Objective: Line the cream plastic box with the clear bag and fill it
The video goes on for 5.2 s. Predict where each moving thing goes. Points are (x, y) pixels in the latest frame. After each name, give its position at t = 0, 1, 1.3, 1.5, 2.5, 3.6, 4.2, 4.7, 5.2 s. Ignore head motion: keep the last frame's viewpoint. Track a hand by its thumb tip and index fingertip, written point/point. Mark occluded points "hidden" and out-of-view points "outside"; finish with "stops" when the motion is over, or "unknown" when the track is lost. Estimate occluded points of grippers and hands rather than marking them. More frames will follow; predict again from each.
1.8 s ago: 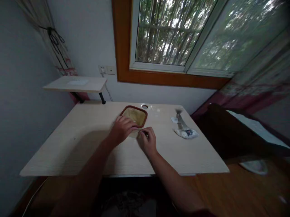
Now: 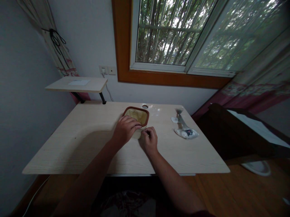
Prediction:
red-brown square rim: (136, 117) (134, 108) (119, 106) (104, 111) (108, 124) stops
left hand: (141, 126)/(140, 126) (129, 114)/(131, 114) (116, 113)/(117, 112) (105, 117)/(105, 116) (116, 130)/(117, 126) (124, 126)/(121, 118) (124, 130)/(121, 125) (128, 130)/(132, 127) (139, 135)/(145, 128)
right hand: (144, 132)/(144, 133) (143, 132)/(143, 133) (143, 132)/(143, 133) (143, 132)/(143, 133) (143, 132)/(144, 133) (136, 134)/(145, 125) (136, 134)/(143, 124) (138, 133)/(148, 121) unknown

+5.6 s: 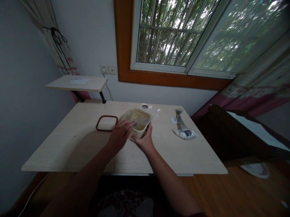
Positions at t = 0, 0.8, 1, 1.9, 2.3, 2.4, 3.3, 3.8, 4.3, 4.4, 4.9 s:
cream plastic box: (138, 124) (143, 124) (152, 119) (156, 119) stops
clear plastic bag: (136, 119) (121, 100) (118, 103) (119, 124) (119, 125) (119, 125) (121, 130) (123, 140) (123, 146) stops
left hand: (132, 127)/(138, 123) (92, 92)/(90, 86) (91, 103)/(90, 99) (94, 123)/(95, 122) (93, 123)/(89, 119) (95, 123)/(91, 118) (121, 140)/(126, 140) (122, 165)/(123, 167) (122, 150)/(125, 147) (119, 133)/(120, 129) (122, 120)/(124, 114)
right hand: (132, 136)/(150, 120) (137, 134)/(155, 119) (145, 128)/(165, 119) unknown

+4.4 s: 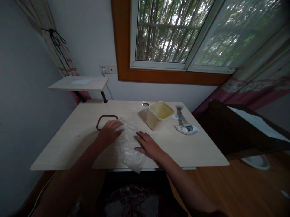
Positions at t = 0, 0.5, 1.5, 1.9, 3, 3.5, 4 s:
clear plastic bag: (127, 143) (127, 142) (129, 137) (130, 140) stops
left hand: (123, 131)/(124, 127) (124, 119)/(126, 112) (110, 112)/(112, 108) (125, 126)/(130, 125) (118, 120)/(116, 109) (109, 124)/(109, 117) (101, 127)/(102, 118)
right hand: (136, 149)/(134, 137) (140, 149)/(139, 137) (139, 127)/(137, 127) (136, 129)/(134, 128) (130, 144)/(130, 131) (133, 148)/(131, 136) (134, 148)/(132, 135)

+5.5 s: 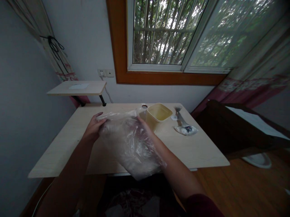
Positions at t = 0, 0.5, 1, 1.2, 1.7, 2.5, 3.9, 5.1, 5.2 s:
red-brown square rim: (106, 126) (106, 126) (106, 126) (106, 126) (106, 126) (106, 126) (106, 126) (104, 126) (100, 127)
clear plastic bag: (130, 142) (125, 143) (122, 142) (122, 144) (124, 142) (125, 150) (125, 147) (129, 143) (129, 143)

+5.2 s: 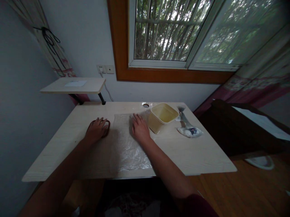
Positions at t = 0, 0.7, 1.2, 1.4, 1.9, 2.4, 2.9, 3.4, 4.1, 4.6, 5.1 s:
clear plastic bag: (129, 145) (132, 147) (132, 147) (132, 146) (132, 146) (132, 146) (126, 137) stops
left hand: (107, 126)/(108, 121) (116, 116)/(116, 116) (118, 116)/(117, 114) (118, 116)/(117, 116) (120, 117)/(118, 117) (118, 114)/(114, 113) (113, 109)/(114, 106) (125, 117)/(124, 113) (127, 127)/(127, 120) (122, 141)/(121, 131) (126, 147)/(128, 137)
right hand: (134, 126)/(132, 118) (130, 133)/(130, 125) (130, 134)/(130, 126) (130, 134)/(130, 126) (130, 134)/(130, 126) (130, 134)/(131, 125) (121, 125)/(123, 117) (126, 119)/(127, 113) (131, 126)/(131, 119) (136, 140)/(138, 130) (130, 147)/(131, 136)

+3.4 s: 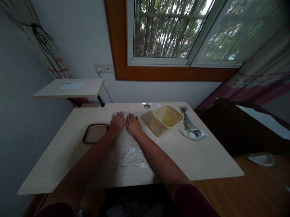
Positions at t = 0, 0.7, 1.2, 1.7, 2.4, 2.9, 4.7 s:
clear plastic bag: (126, 140) (128, 140) (129, 141) (129, 141) (128, 141) (129, 141) (90, 150)
left hand: (125, 120)/(125, 115) (128, 130)/(128, 123) (123, 147)/(122, 136) (128, 153)/(130, 142) (109, 143)/(109, 137) (108, 146)/(113, 138) (77, 130)/(75, 127)
right hand: (127, 122)/(128, 116) (132, 130)/(133, 122) (138, 145)/(140, 134) (132, 153)/(133, 141) (147, 148)/(147, 138) (150, 147)/(148, 138) (111, 147)/(111, 140)

